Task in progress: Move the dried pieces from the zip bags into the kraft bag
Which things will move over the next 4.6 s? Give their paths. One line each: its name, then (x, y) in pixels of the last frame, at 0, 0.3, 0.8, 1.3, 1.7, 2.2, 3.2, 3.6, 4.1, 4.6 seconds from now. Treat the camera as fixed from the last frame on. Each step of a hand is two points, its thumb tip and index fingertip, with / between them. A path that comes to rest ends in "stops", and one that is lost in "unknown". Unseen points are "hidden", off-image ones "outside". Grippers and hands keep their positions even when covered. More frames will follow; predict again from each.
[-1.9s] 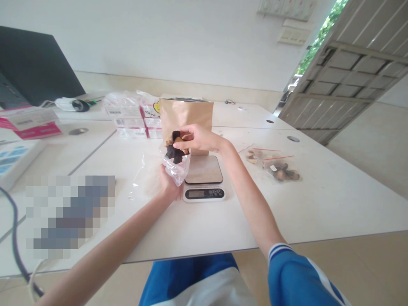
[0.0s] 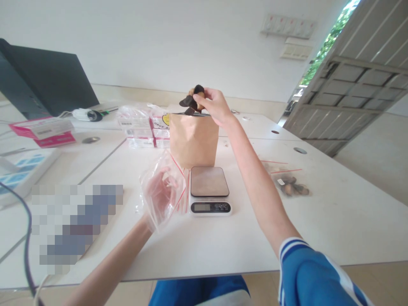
bunch of dark brown dried pieces: (194, 99) (194, 107) (195, 112) hidden hidden hidden hidden hidden hidden hidden
clear zip bag with red seal and white label: (291, 183) (291, 183) (291, 183) (291, 183) (291, 183) (285, 177) (241, 139) (238, 151) (234, 157) (239, 140)
bunch of dark brown dried pieces: (293, 186) (293, 186) (293, 186) (293, 186) (293, 186) (285, 181) (238, 149) (232, 162) (228, 166) (239, 146)
left hand: (164, 175)/(168, 172) (152, 168)/(157, 171) (152, 173)/(152, 163) (179, 195)/(179, 183) (177, 191)/(179, 189) (175, 185)/(177, 183) (228, 117)/(223, 134) (224, 119)/(223, 135) (223, 126)/(222, 140) (204, 117)/(202, 135)
right hand: (192, 95)/(191, 97) (193, 108)/(190, 105) (195, 115)/(196, 119) (187, 114)/(191, 120) (242, 135)/(238, 137) unknown

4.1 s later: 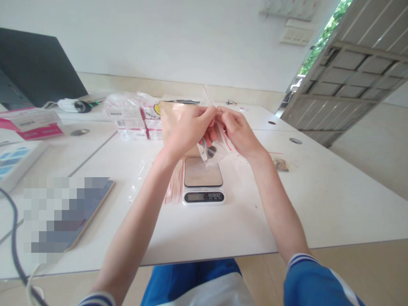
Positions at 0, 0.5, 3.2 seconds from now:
clear zip bag with red seal and white label: hidden (224, 120) (177, 165)
bunch of dark brown dried pieces: (210, 148) (225, 127) (179, 165)
left hand: (215, 112)/(213, 127) (194, 102)/(192, 121) (171, 162)/(180, 164)
right hand: (214, 104)/(216, 128) (250, 91)/(262, 110) (180, 170)/(182, 170)

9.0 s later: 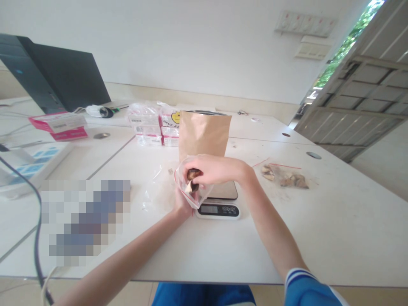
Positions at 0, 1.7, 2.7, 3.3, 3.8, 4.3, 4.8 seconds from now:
clear zip bag with red seal and white label: (193, 182) hidden (193, 201) (221, 226) (222, 224) (210, 229) (201, 217)
right hand: (197, 180)/(187, 187) (215, 127)/(209, 135) (242, 172)/(240, 173) (233, 189)/(229, 196) (232, 185)/(234, 201) (239, 175)/(232, 187) (222, 191)/(231, 190)

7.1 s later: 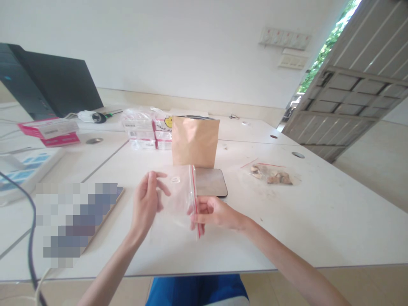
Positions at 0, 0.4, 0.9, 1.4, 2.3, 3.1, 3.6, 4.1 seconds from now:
clear zip bag with red seal and white label: (177, 199) (160, 187) stops
zip bag of pale dried slices: (278, 176) (278, 176) (278, 176) (277, 176) (196, 179) (219, 157) (227, 141) (232, 145)
left hand: (156, 171)/(166, 177) (151, 157)/(142, 155) (167, 194)/(168, 190) (170, 178)/(173, 177) (186, 163)/(183, 176) (221, 131)/(220, 144) (207, 131)/(201, 140) (205, 140)/(223, 138)
right hand: (192, 220)/(189, 211) (174, 193)/(178, 197) (212, 177)/(209, 180) (279, 178)/(276, 170) (186, 155)/(199, 172) (217, 136)/(217, 147) (238, 123)/(251, 134) (236, 117)/(248, 131)

